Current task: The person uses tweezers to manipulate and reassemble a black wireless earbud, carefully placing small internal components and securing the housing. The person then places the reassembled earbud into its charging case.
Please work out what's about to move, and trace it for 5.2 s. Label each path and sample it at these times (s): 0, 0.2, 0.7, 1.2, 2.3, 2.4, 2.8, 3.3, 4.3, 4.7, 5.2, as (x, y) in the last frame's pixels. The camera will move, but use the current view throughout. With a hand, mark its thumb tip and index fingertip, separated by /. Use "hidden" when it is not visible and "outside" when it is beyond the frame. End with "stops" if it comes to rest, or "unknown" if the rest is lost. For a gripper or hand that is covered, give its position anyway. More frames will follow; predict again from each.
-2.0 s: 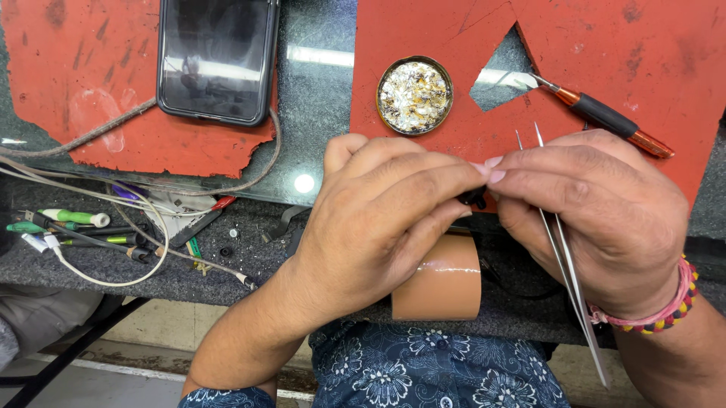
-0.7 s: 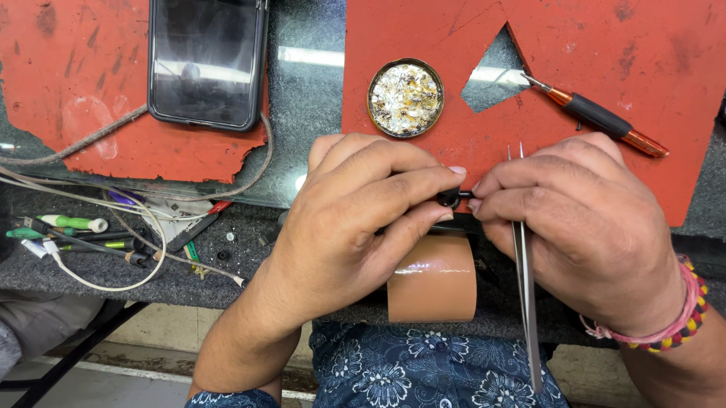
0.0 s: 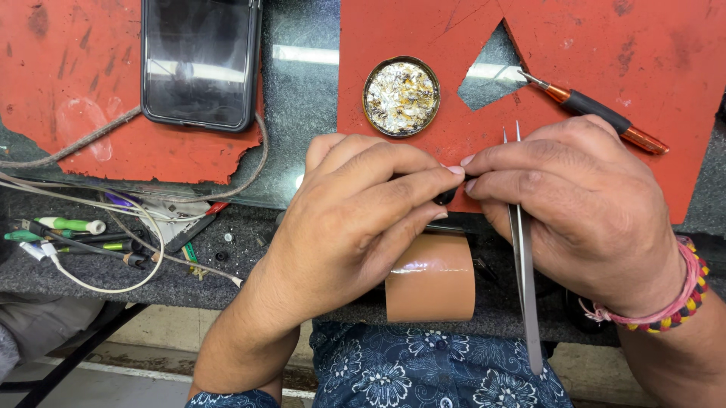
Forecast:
steel tweezers: (523, 249) (522, 253) (604, 234) (591, 227) (587, 230) (587, 228) (583, 230) (581, 230) (577, 239) stops
left hand: (432, 219)/(453, 179) (435, 213)/(450, 172) (441, 221)/(447, 175) (450, 214)/(451, 165) (445, 215)/(445, 168) (443, 216)/(442, 169) (442, 215)/(440, 170) (440, 216)/(442, 169) (440, 214)/(441, 171) (442, 214)/(441, 172) (441, 211)/(446, 169)
right hand: (478, 194)/(480, 185) (476, 194)/(480, 185) (539, 222)/(554, 216) (498, 219)/(526, 210) (494, 221)/(519, 215) (496, 220)/(523, 215) (494, 224)/(522, 216) (491, 221)/(517, 216) (487, 226)/(515, 222) (487, 226)/(511, 224) (491, 225)/(519, 224)

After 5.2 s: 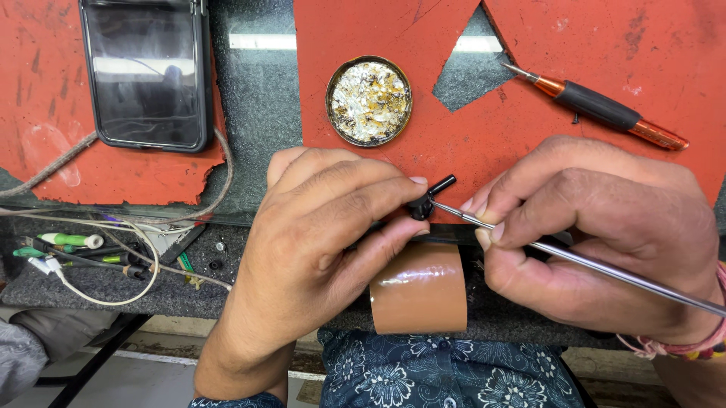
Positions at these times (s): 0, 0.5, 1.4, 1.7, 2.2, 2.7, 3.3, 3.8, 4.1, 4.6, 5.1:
steel tweezers: (583, 260) (581, 256) (581, 263) (580, 271) (572, 299) (569, 304) (567, 304) (569, 303) (569, 299) (571, 297) (578, 296)
right hand: (482, 239)/(511, 241) (474, 239)/(516, 237) (468, 237)/(509, 243) (466, 237)/(504, 248) (459, 259)/(492, 258) (463, 271)/(487, 265) (464, 268)/(489, 264) (471, 280)/(494, 268) (458, 265)/(492, 260) (464, 262)/(496, 262) (467, 255)/(499, 262)

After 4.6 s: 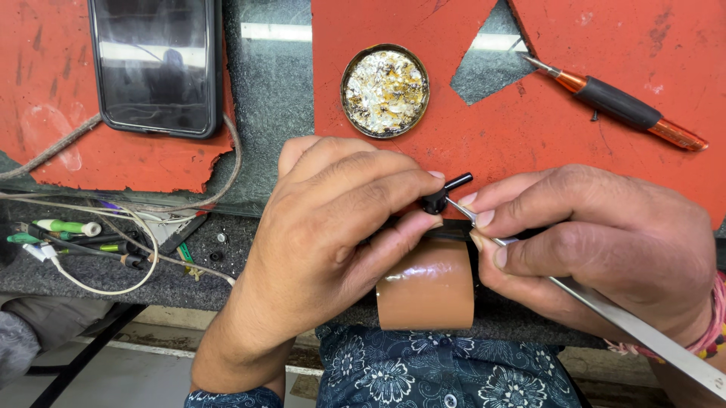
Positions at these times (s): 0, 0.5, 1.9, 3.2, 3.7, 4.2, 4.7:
black wireless earbud: (439, 197) (439, 196) (469, 248) (471, 248) (473, 245) (485, 245) (493, 254)
steel tweezers: (586, 295) (595, 294) (592, 297) (603, 299) (605, 299) (569, 312) (568, 315)
left hand: (430, 226)/(433, 180) (432, 226)/(433, 179) (455, 275)/(455, 241) (453, 283)/(449, 196) (442, 279)/(431, 190) (442, 280)/(432, 200) (450, 285)/(442, 213)
right hand: (475, 257)/(510, 258) (480, 250)/(513, 257) (493, 236)/(508, 207) (499, 251)/(511, 225) (496, 250)/(514, 225) (480, 270)/(507, 233) (480, 277)/(516, 240)

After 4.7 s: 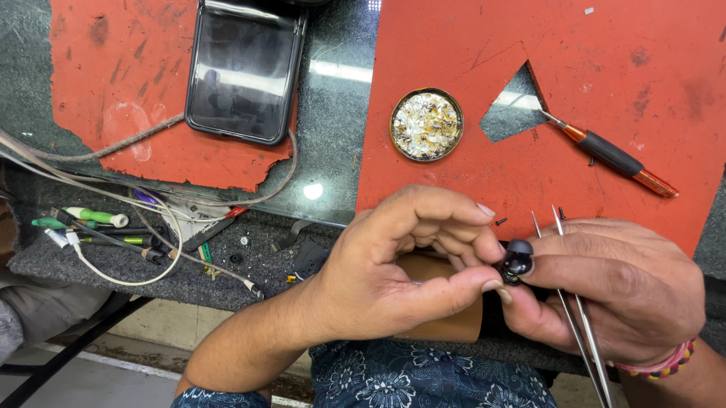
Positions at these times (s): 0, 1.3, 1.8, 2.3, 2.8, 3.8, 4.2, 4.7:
black wireless earbud: (515, 262) (528, 269) (514, 258) (510, 253) (509, 261) (502, 261) (506, 241) (512, 245)
steel tweezers: (575, 314) (584, 318) (579, 321) (614, 306) (612, 316) (599, 314) (619, 303) (635, 301)
left hand: (480, 286)/(478, 225) (485, 288)/(475, 256) (482, 283)/(478, 257) (477, 278)/(482, 251) (488, 283)/(494, 259) (480, 278)/(493, 259) (481, 257)/(498, 226) (477, 258)/(498, 229)
right hand: (499, 286)/(534, 252) (509, 295)/(534, 264) (499, 282)/(529, 260) (535, 263)/(566, 233) (520, 267)/(530, 244) (512, 269)/(517, 246) (525, 247)/(531, 225) (539, 245)/(547, 225)

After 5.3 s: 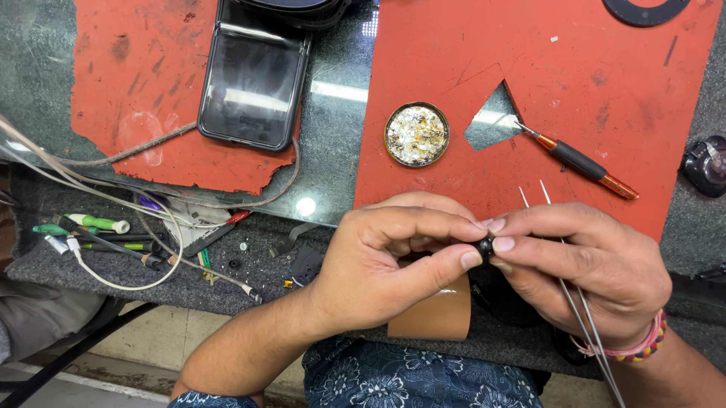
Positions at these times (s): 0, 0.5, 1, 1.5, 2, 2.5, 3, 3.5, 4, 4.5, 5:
black wireless earbud: (485, 247) (477, 247) (454, 218) (449, 295) outside outside outside outside outside outside (440, 368)
steel tweezers: (572, 292) (567, 297) (697, 342) (526, 320) (517, 341) stops
black earbud charging case: hidden hidden hidden hidden outside outside outside (468, 351) (462, 338) (463, 332) (509, 238)
brown packing tape roll: (430, 300) (430, 300) (430, 300) (430, 300) (430, 300) (396, 315) (291, 299) stops
left hand: (465, 258)/(478, 233) (463, 261)/(480, 229) (434, 232)/(441, 201) (429, 316)/(432, 288) outside outside outside/(360, 402) outside outside outside (427, 378)/(427, 361)
right hand: (498, 255)/(503, 233) (489, 259)/(494, 238) (628, 321)/(591, 303) (517, 333)/(532, 307) (661, 337)/(673, 331) outside (450, 376)/(459, 318) (476, 355)/(479, 285) (493, 350)/(476, 280) (500, 344)/(471, 276) (572, 211)/(529, 178)

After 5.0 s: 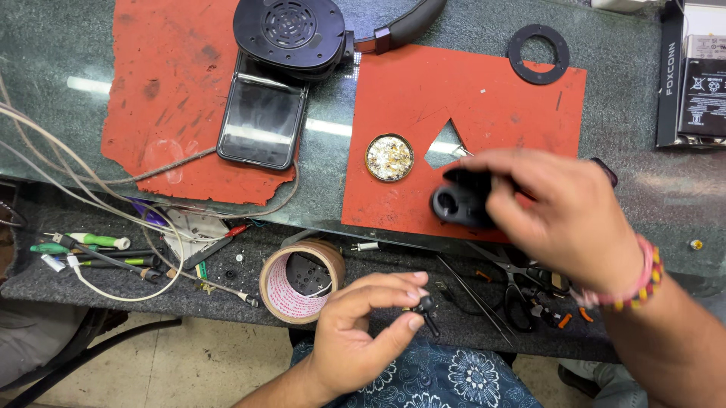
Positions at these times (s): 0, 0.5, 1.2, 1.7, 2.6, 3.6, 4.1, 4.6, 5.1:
black wireless earbud: (425, 309) (426, 268) (450, 286) (451, 294) hidden hidden (450, 163) stops
black earbud charging case: (465, 201) (456, 162) (456, 162) (456, 162) (456, 162) (456, 162) (456, 162) (460, 164) (470, 159)
black wireless earbud: hidden (485, 171) (485, 171) (485, 171) hidden hidden (476, 168) (479, 167) (555, 134)
left hand: (416, 321)/(416, 303) (419, 286)/(417, 265) (439, 301)/(440, 279) (443, 305)/(439, 285) (446, 297)/(446, 274) (449, 309)/(451, 286) (441, 275)/(438, 240) (451, 188)/(431, 110) (455, 186)/(440, 117)
right hand: (501, 187)/(474, 167) (456, 286)/(444, 272) (464, 296)/(456, 273) (470, 306)/(463, 283) (454, 178)/(452, 163) (453, 174)/(427, 153) (494, 180)/(492, 159) (484, 176)/(493, 159) (566, 130)/(574, 128)

